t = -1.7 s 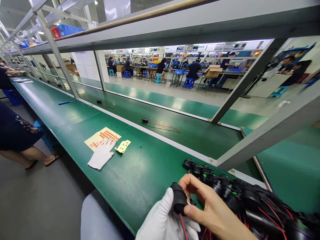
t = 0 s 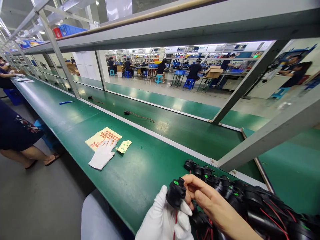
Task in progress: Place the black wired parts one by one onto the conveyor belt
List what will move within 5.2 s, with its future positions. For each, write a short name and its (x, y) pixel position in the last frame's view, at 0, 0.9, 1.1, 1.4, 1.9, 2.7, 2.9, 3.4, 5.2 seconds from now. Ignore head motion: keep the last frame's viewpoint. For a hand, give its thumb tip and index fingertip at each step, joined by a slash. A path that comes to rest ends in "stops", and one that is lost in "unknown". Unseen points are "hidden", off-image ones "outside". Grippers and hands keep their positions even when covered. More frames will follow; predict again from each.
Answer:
black pump with red wire: (175, 193) (201, 128) (195, 132) (129, 109) stops
black pump with red wire: (189, 205) (189, 205) (189, 205) (189, 205) (178, 202) (180, 210) (177, 204) (176, 202) (169, 196)
left hand: (165, 185)/(189, 214) (143, 176)/(155, 179) (142, 175)/(154, 179) (151, 178)/(161, 182) (174, 193)/(185, 201) (182, 206)/(180, 208) (170, 192)/(189, 222) (164, 189)/(193, 224) (162, 187)/(181, 218)
right hand: (193, 189)/(178, 188) (194, 114)/(193, 114) (187, 129)/(187, 128) (179, 185)/(188, 181) (189, 211)/(178, 195) (187, 222)/(180, 211) (178, 216)/(182, 200) (178, 208)/(177, 196) (174, 197)/(166, 192)

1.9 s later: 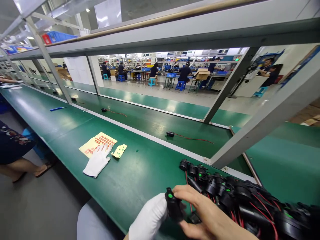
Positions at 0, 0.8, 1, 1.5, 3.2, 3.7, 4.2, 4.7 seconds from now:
black pump with red wire: (174, 204) (175, 212) (172, 206) (171, 205) (164, 199) (185, 118) (173, 129) (173, 129)
black pump with red wire: (184, 165) (184, 165) (184, 165) (184, 165) (184, 165) (184, 165) (184, 165) (173, 186)
left hand: (169, 195)/(181, 202) (177, 208)/(176, 210) (165, 195)/(185, 223) (160, 192)/(189, 225) (158, 191)/(178, 220) (131, 179)/(144, 181) unknown
right hand: (185, 212)/(173, 196) (183, 223)/(175, 213) (175, 219)/(177, 201) (174, 211)/(173, 198) (169, 199)/(161, 195) (181, 120)/(181, 117) (179, 154)/(179, 150) (180, 189)/(172, 173)

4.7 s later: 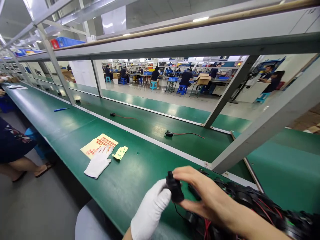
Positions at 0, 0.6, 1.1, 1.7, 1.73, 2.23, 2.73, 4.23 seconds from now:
black pump with red wire: (174, 188) (181, 213) (171, 195) (177, 207) (176, 207) (171, 195) (189, 132) (136, 125)
black pump with red wire: hidden hidden hidden hidden hidden hidden (188, 213) (179, 223)
left hand: (170, 187)/(178, 182) (193, 222)/(187, 209) (160, 185)/(190, 215) (178, 209)/(177, 190) (178, 210)/(175, 190) (160, 188)/(186, 207) (140, 182)/(149, 179) (187, 227)/(183, 221)
right hand: (180, 192)/(173, 176) (188, 215)/(181, 212) (178, 196)/(177, 193) (182, 221)/(171, 191) (182, 219)/(171, 193) (173, 205)/(165, 192) (181, 129)/(181, 125) (188, 227)/(179, 220)

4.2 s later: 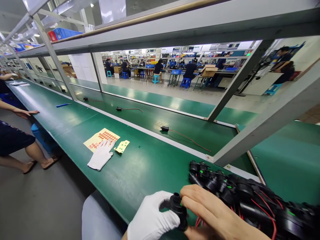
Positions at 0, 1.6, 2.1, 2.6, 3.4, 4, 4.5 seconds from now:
black pump with red wire: (178, 211) (173, 192) (202, 121) (185, 134) (157, 127) stops
black pump with red wire: (194, 168) (194, 168) (194, 168) (194, 168) (176, 187) (168, 197) (120, 195)
left hand: (185, 215)/(182, 209) (172, 194)/(172, 197) (150, 171)/(159, 172) (151, 177)/(156, 179) (172, 187)/(182, 185) (173, 208)/(175, 193) (112, 203)/(125, 186)
right hand: (186, 214)/(177, 207) (187, 195)/(173, 185) (195, 128)/(189, 118) (178, 134)/(176, 131) (186, 177)/(188, 185) (190, 187)/(188, 183) (127, 148)/(128, 145)

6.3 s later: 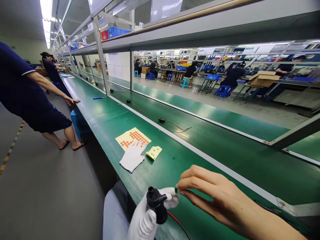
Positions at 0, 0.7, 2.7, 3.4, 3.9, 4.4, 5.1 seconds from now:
black pump with red wire: (157, 204) (178, 214) (204, 234) (206, 219) (217, 226) (229, 234) (243, 195)
left hand: (171, 184)/(172, 178) (191, 226)/(186, 200) outside (189, 198)/(221, 237) outside/(226, 235) outside/(213, 208) (202, 201)/(214, 207)
right hand: (185, 192)/(178, 194) (192, 215)/(201, 229) unknown

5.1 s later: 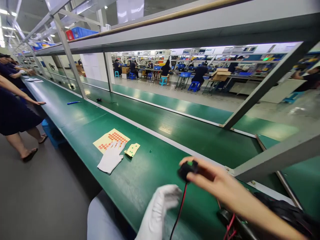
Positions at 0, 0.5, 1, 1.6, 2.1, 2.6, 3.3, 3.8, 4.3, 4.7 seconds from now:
black pump with red wire: (186, 171) (198, 124) (145, 113) stops
black pump with red wire: (212, 179) (212, 179) (212, 179) (206, 196) (210, 220) (207, 212) (201, 214) (216, 216) (197, 204) (236, 110)
left hand: (163, 183)/(175, 186) (148, 179)/(158, 183) unknown
right hand: (187, 168)/(183, 165) (189, 133)/(188, 129) (206, 172)/(205, 166) (219, 200)/(214, 190) (229, 227)/(220, 225) (208, 227)/(211, 211) outside/(216, 202) (226, 225)/(209, 200) (219, 215)/(197, 197) (226, 123)/(224, 113)

